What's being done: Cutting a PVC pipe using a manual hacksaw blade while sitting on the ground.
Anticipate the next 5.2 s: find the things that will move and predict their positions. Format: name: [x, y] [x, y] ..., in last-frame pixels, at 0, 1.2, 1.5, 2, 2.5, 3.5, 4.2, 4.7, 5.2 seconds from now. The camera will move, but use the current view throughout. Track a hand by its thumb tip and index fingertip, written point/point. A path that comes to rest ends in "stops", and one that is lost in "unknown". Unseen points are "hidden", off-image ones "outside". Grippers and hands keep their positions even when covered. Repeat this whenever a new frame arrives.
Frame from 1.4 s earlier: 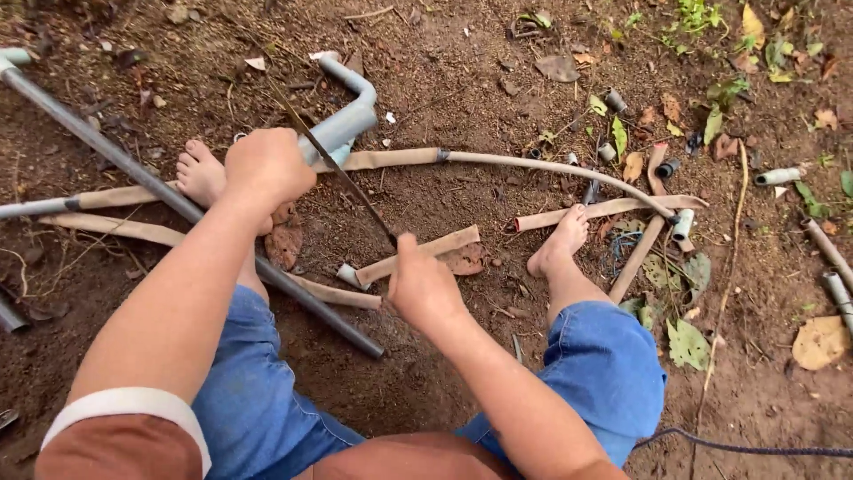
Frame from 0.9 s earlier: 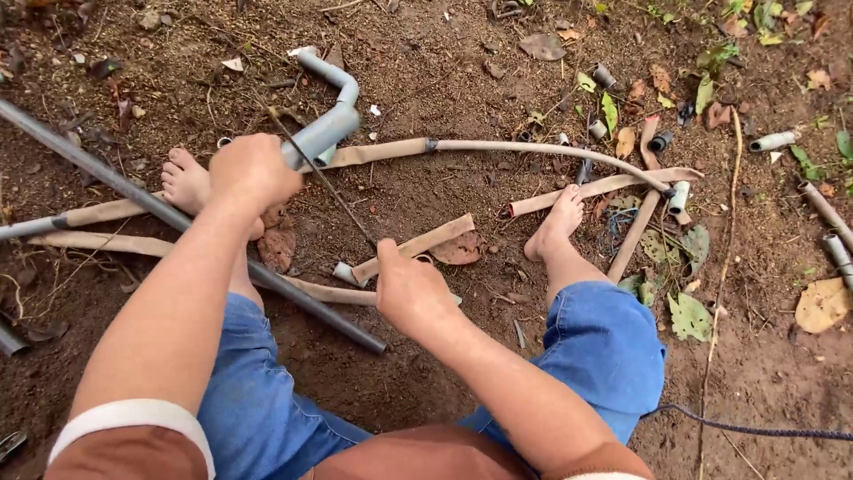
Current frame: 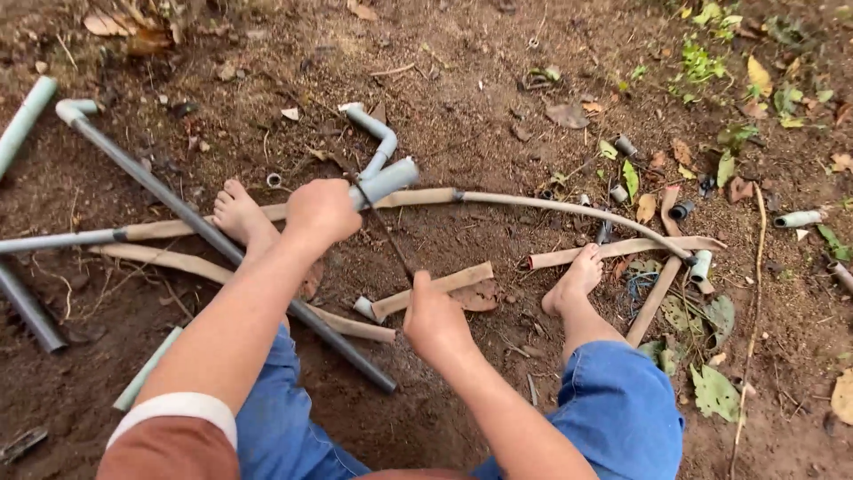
hacksaw blade with black handle: [380, 221] [386, 211] [450, 168] [400, 198] [397, 200] [395, 234] [393, 214] [391, 200] [418, 213]
short thick gray PVC pipe: [367, 192] [361, 181] [364, 176] [383, 177] [388, 191] [373, 192] [385, 184] [376, 164] [382, 167]
left hand: [346, 224]/[341, 213] [340, 204]/[330, 185] [359, 200]/[337, 176] [383, 206]/[367, 189] [387, 216]/[367, 193] [352, 217]/[340, 210] [355, 209]/[348, 200] [349, 195]/[344, 187] [358, 188]/[345, 183]
right hand: [417, 303]/[419, 297] [445, 300]/[431, 290] [473, 285]/[456, 271] [447, 301]/[443, 282] [439, 298]/[436, 281] [420, 309]/[399, 323] [424, 312]/[407, 328] [432, 299]/[424, 325] [451, 300]/[431, 330]

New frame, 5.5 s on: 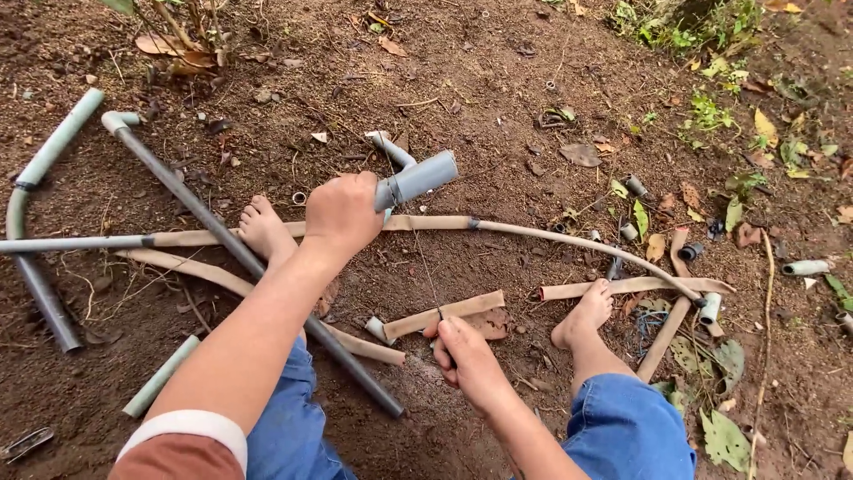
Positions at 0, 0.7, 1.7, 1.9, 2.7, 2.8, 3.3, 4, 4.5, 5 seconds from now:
hacksaw blade with black handle: [421, 253] hidden hidden hidden [427, 222] [430, 217] [410, 250] [429, 249] [444, 247] [410, 258]
short thick gray PVC pipe: [399, 188] [388, 199] [379, 209] [385, 201] [425, 197] [422, 191] [397, 200] [410, 241] [440, 266] [403, 231]
left hand: [372, 198]/[363, 191] [367, 225]/[360, 220] [365, 231]/[346, 227] [364, 228]/[348, 221] [397, 216]/[397, 213] [392, 219]/[391, 214] [370, 228]/[366, 217] [385, 256]/[380, 250] [410, 269]/[409, 262] [375, 245]/[368, 236]
right hand: [442, 321]/[426, 339] [420, 313]/[412, 326] [415, 310]/[402, 329] [414, 318]/[408, 333] [456, 293]/[438, 319] [461, 286]/[443, 312] [430, 300]/[418, 322] [427, 310]/[413, 335] [446, 306]/[430, 326] [424, 317]/[406, 344]

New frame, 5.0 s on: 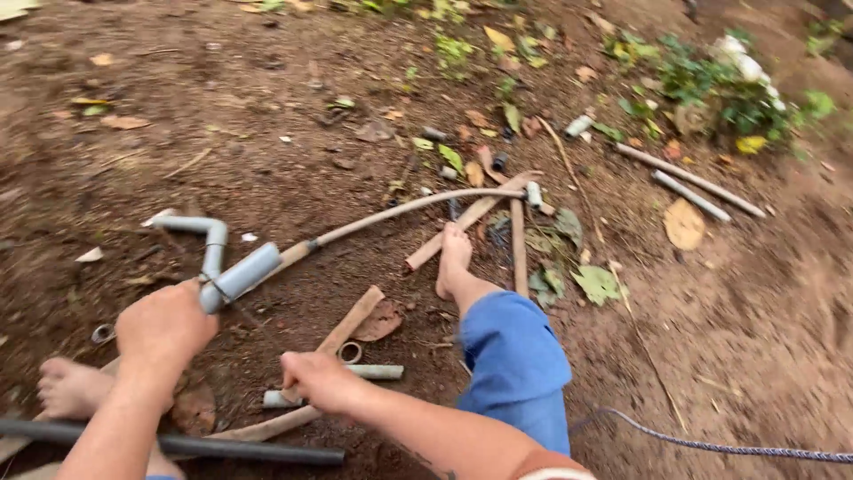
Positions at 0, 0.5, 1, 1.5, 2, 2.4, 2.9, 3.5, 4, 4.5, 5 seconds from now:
hacksaw blade with black handle: [240, 309] [224, 272] [223, 290] [220, 292] [236, 311] [229, 305] [259, 306] [232, 291] [264, 309] [226, 298] [368, 164]
short thick gray PVC pipe: [227, 287] [252, 293] [225, 279] [218, 281] [214, 282] [212, 275] [252, 291] [227, 278] [263, 302] [230, 284] [295, 301]
left hand: [201, 317]/[191, 312] [218, 328]/[211, 310] [201, 319]/[193, 302] [196, 314]/[181, 303] [197, 315]/[189, 306] [199, 316]/[191, 308] [225, 320]/[224, 309] [208, 313]/[204, 301] [226, 323]/[228, 312] [216, 312]/[198, 304] [273, 330]/[252, 309]
right hand: [286, 354]/[285, 388] [277, 336]/[276, 371] [291, 350]/[290, 379] [289, 352]/[288, 382] [287, 357]/[293, 388] [294, 358]/[297, 392] [290, 337]/[296, 370] [299, 355]/[302, 383] [295, 336]/[300, 368] [302, 357]/[309, 387] [357, 271]/[364, 262]

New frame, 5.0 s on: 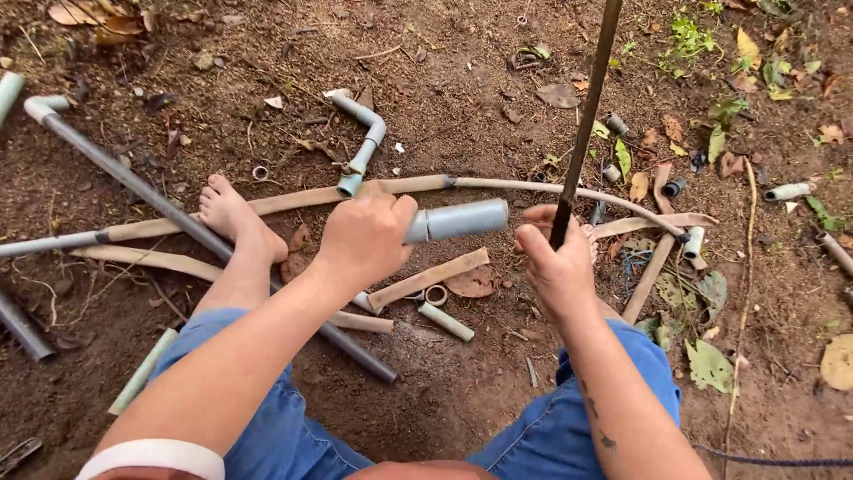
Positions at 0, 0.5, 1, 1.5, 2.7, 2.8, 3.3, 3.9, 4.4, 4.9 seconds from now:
hacksaw blade with black handle: [586, 123] [532, 132] [544, 131] [527, 139] [500, 101] [494, 96] [481, 190] [484, 228] stops
short thick gray PVC pipe: [433, 225] [446, 248] [451, 257] [449, 271] [419, 256] [416, 255] [422, 207] [419, 243] [440, 280] [463, 284]
left hand: [401, 242]/[396, 215] [419, 231]/[408, 239] [427, 242]/[413, 250] [430, 299]/[421, 272] [400, 272]/[400, 246] [406, 275]/[405, 252] [424, 225]/[419, 203] [406, 230]/[405, 225] [419, 274]/[427, 270] [458, 314]/[474, 277]
right hand: [516, 227]/[521, 220] [490, 240]/[489, 227] [499, 258]/[488, 242] [484, 278]/[479, 244] [468, 252]/[464, 239] [466, 236]/[460, 231] [470, 239]/[479, 236] [504, 252]/[546, 236] [497, 286]/[504, 277] [494, 226]/[505, 213]

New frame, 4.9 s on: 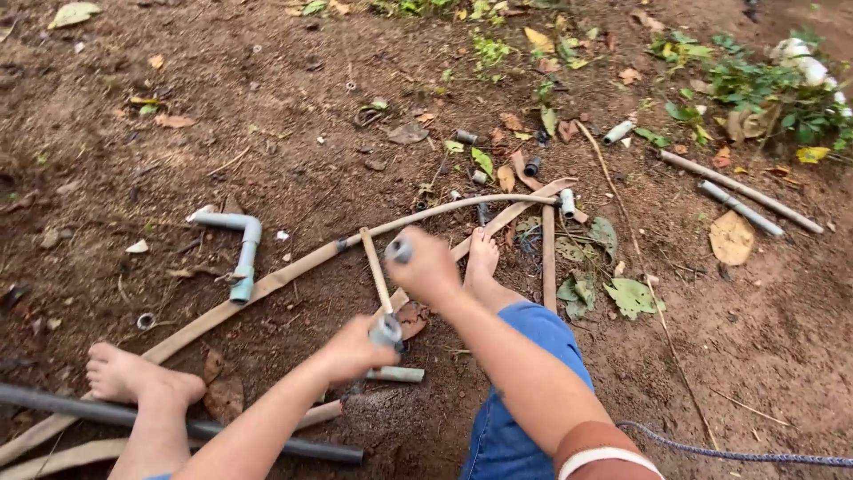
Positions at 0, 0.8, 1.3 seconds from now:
short thick gray PVC pipe: [384, 333] [366, 317] [350, 313]
gray PVC pipe stub: [401, 249] [427, 295] [421, 292]
left hand: [388, 363]/[393, 323] [375, 331]/[376, 314] [375, 329]/[377, 301]
right hand: [391, 270]/[397, 256] [393, 290]/[405, 290] [403, 269]/[403, 270]

